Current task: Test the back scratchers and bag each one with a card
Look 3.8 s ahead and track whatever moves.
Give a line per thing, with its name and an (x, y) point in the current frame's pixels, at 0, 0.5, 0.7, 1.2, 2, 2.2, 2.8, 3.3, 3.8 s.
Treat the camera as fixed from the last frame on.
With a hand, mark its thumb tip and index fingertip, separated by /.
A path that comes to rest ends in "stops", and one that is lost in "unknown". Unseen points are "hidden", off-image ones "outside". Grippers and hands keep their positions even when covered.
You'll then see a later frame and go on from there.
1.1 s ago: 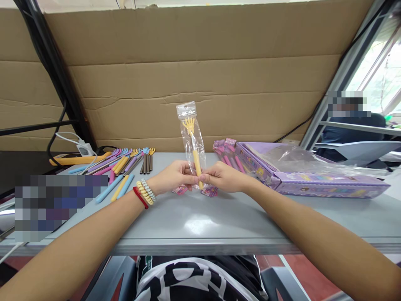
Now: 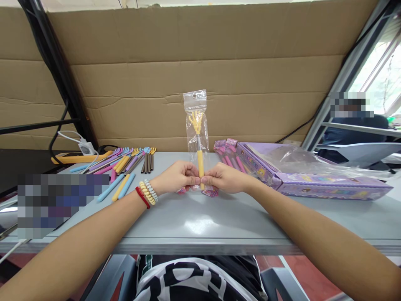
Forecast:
yellow back scratcher in clear bag: (199, 140) (200, 145) (200, 146) (200, 151) (202, 145) (202, 146) (203, 141) (193, 132) (196, 139)
left hand: (207, 182)/(198, 183) (207, 184)/(197, 183) (206, 184)/(197, 182) (206, 184)/(198, 183) (208, 184)/(197, 183) (207, 181)/(202, 181) (203, 176)/(203, 171) (179, 163)/(181, 159) (180, 167)/(183, 163)
right hand: (199, 182)/(212, 190) (199, 182)/(217, 187) (199, 184)/(218, 186) (198, 184)/(209, 193) (199, 183)/(209, 192) (200, 180)/(210, 192) (202, 168)/(213, 186) (201, 179)/(203, 171) (197, 176)/(198, 173)

